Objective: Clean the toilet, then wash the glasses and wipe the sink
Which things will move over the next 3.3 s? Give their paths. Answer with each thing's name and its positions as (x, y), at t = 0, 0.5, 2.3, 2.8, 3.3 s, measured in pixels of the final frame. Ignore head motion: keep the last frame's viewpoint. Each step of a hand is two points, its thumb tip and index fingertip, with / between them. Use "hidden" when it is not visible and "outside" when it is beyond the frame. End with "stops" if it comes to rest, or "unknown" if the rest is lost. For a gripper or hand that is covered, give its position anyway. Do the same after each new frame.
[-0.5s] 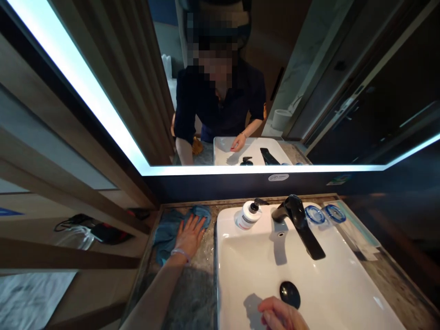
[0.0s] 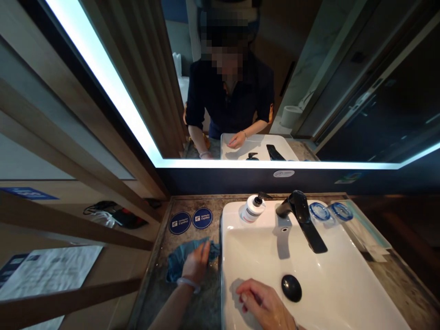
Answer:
blue cleaning cloth: (187, 258) (213, 283) (238, 310) (247, 293) (243, 310)
orange cleaning cloth: hidden hidden hidden (188, 218) (189, 304)
round blue coaster: (202, 218) (202, 218) (211, 311) (213, 297) (202, 323)
left hand: (206, 250)/(210, 249) (195, 217)/(193, 211) unknown
right hand: (240, 294)/(235, 296) (222, 272)/(215, 264) (226, 307)/(231, 309) (233, 312)/(239, 311) (230, 317)/(233, 319)

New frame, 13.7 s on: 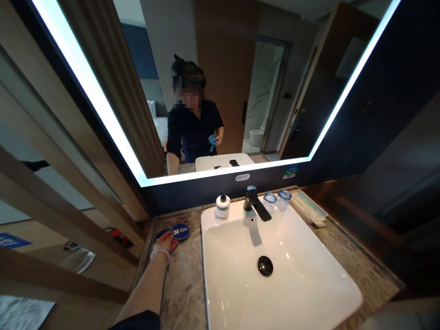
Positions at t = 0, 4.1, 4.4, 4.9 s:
clear glass with blue base: (283, 200) (292, 260) (293, 254) (308, 255)
blue cleaning cloth: hidden (355, 313) (348, 313) (379, 301)
round blue coaster: (180, 232) (231, 250) stops
left hand: (175, 234)/(173, 231) (357, 329)/(350, 269) (319, 275)/(348, 262) (335, 277)/(335, 283)

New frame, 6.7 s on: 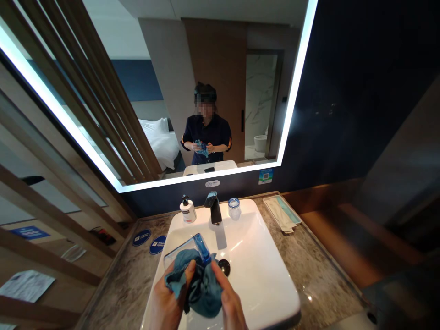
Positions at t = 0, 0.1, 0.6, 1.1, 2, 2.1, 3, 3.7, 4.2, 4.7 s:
clear glass with blue base: (188, 253) (187, 257) (194, 275) (200, 276) (182, 274) (179, 274) (199, 270) (207, 267) (195, 263) (192, 273)
blue cleaning cloth: (198, 284) (202, 278) (202, 293) (200, 291) (199, 286) (184, 307) (187, 309) (190, 290) (188, 292) (192, 303)
left hand: (198, 267)/(196, 260) (192, 264)/(193, 260) (207, 301)/(210, 287) (201, 271)/(209, 270) unknown
right hand: (221, 286)/(216, 261) (221, 294)/(222, 265) (218, 257)/(207, 258) (208, 288)/(204, 261) (224, 259)/(218, 256) (222, 268)/(221, 260) (206, 295)/(206, 252) (219, 247)/(210, 275) (202, 260)/(203, 261) (207, 256)/(202, 262)

